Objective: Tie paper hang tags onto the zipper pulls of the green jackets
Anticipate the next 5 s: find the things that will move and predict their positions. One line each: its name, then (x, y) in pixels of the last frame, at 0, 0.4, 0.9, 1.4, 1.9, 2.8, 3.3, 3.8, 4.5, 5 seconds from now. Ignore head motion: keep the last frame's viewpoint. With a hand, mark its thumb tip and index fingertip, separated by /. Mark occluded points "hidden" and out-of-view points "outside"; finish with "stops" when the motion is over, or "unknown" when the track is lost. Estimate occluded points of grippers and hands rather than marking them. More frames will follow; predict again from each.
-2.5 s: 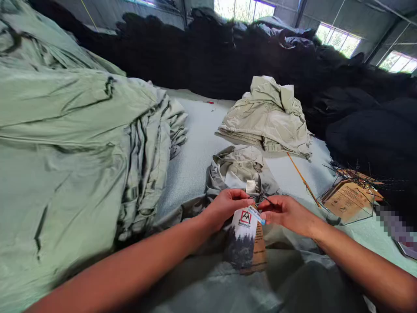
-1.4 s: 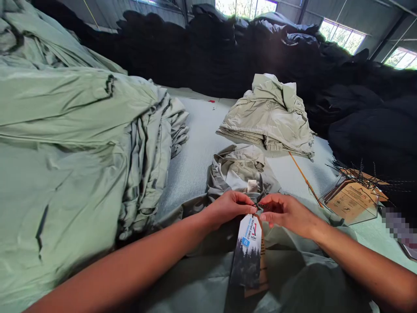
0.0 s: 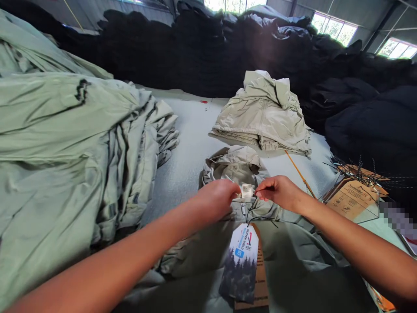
paper hang tag bunch with black cord: (244, 263) (243, 251) (242, 247) (242, 254) (242, 255) (241, 258) (242, 257) (243, 252) stops
green hooded jacket: (248, 261) (245, 239) (243, 237) (243, 241) stops
left hand: (235, 197)/(240, 199) (243, 193)/(244, 194) (241, 202)/(249, 209) (242, 198)/(243, 200) (246, 196)/(248, 197) (247, 197)/(252, 199) (253, 192)/(254, 196) stops
right hand: (256, 196)/(256, 199) (252, 195)/(250, 188) (253, 193)/(250, 195) (251, 204)/(248, 193) (252, 202)/(248, 185) (252, 201)/(250, 189) (264, 214)/(261, 214) (257, 192)/(256, 192) (253, 195)/(251, 185) (253, 189)/(252, 191)

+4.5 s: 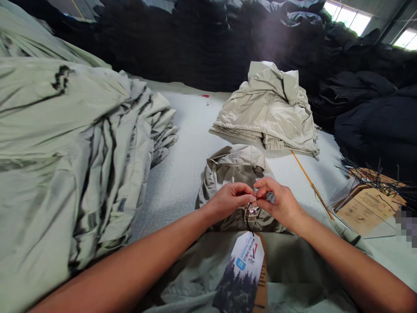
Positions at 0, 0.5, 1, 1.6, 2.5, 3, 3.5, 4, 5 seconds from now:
paper hang tag bunch with black cord: (244, 270) (243, 271) (245, 257) (244, 240) (244, 238) (244, 235) (244, 240) (245, 239) (246, 235)
left hand: (255, 200)/(255, 201) (255, 197)/(254, 200) (257, 206)/(256, 208) (261, 196)/(253, 204) (256, 201)/(249, 200) (249, 193)/(252, 192) (254, 195)/(256, 200) (254, 194)/(255, 197) (254, 191)/(251, 191)
right hand: (255, 202)/(254, 189) (256, 196)/(254, 197) (267, 185)/(265, 187) (259, 203)/(254, 203) (251, 204)/(252, 206) (254, 199)/(254, 199) (257, 199)/(256, 198) (254, 199)/(255, 197) (253, 194)/(254, 195)

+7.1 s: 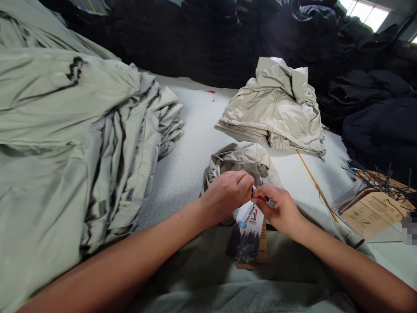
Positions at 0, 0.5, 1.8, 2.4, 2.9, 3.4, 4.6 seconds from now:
paper hang tag bunch with black cord: (249, 234) (249, 231) (246, 236) (246, 232) (249, 236) (250, 190) hidden
green hooded jacket: (250, 258) (250, 258) (250, 258) (250, 258) (249, 271) (249, 273) (247, 267)
left hand: (246, 186)/(247, 191) (260, 191)/(258, 188) (258, 187)/(256, 187) (239, 196)/(243, 199) (230, 213)/(238, 210) (229, 220)/(223, 225) (231, 189)/(232, 191)
right hand: (253, 201)/(253, 203) (255, 192)/(254, 194) (254, 197)/(249, 202) (260, 197)/(265, 202) (255, 218)/(260, 211) (263, 186)/(267, 182) (258, 209)/(254, 206)

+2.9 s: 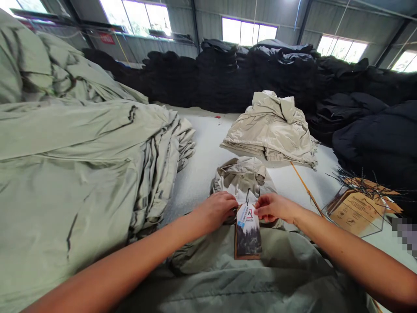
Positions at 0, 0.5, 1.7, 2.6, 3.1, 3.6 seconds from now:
paper hang tag bunch with black cord: (248, 231) (249, 194) hidden hidden hidden hidden
green hooded jacket: (249, 263) (248, 261) (246, 258) (245, 256) (244, 205) (278, 124)
left hand: (232, 212)/(239, 210) (231, 215)/(227, 220) (233, 191)/(234, 194) unknown
right hand: (253, 216)/(257, 211) (259, 190)/(262, 187) (255, 209)/(252, 206) (315, 269)/(300, 262) (295, 155)/(296, 152) (292, 122)/(300, 112)

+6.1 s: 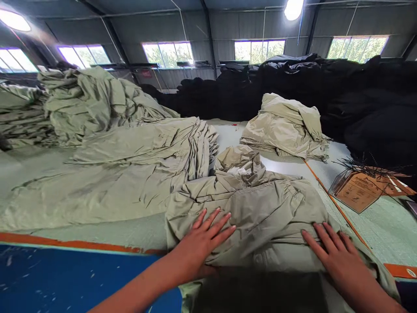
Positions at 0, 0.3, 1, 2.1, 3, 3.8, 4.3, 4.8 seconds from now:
paper hang tag bunch with black cord: hidden hidden hidden hidden (377, 173) (362, 169) (286, 182) (270, 216)
left hand: (219, 274)/(237, 228) (227, 250)/(242, 220) (188, 188)/(186, 190) (277, 190)/(285, 180) (347, 188)/(355, 183) (353, 166)/(358, 164) (283, 178)/(283, 185) (264, 198)/(268, 201)
right hand: (324, 258)/(302, 236) (342, 277)/(338, 269) (284, 223)/(280, 206) (327, 181)/(320, 176) (367, 178)/(368, 180) (354, 171)/(349, 169) (295, 183)/(290, 183) (270, 196)/(268, 196)

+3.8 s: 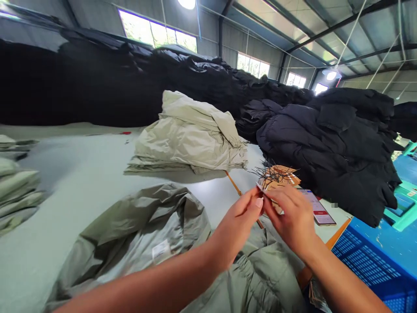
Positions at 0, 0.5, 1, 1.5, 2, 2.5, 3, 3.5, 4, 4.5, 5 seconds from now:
green hooded jacket: (202, 287) (202, 287) (202, 287) (202, 287) (202, 287) (202, 287) outside outside outside outside outside
paper hang tag bunch with black cord: (272, 197) (186, 260) outside outside outside outside outside outside outside outside outside
left hand: (265, 200)/(269, 189) (177, 258)/(187, 258) (157, 295)/(171, 288) (142, 296)/(170, 280) (154, 284)/(158, 290) (145, 278)/(163, 277) (145, 273)/(151, 276) (138, 295)/(145, 297) (145, 300)/(156, 267) outside/(156, 285) outside/(156, 301)
right hand: (267, 200)/(263, 197) (198, 260)/(192, 261) (172, 280)/(172, 277) (182, 278)/(188, 278) (145, 262)/(152, 280) (150, 261)/(157, 265) (168, 247)/(177, 251) (175, 247)/(180, 253) (172, 261)/(175, 267) (173, 284)/(181, 287) (174, 301)/(174, 311)

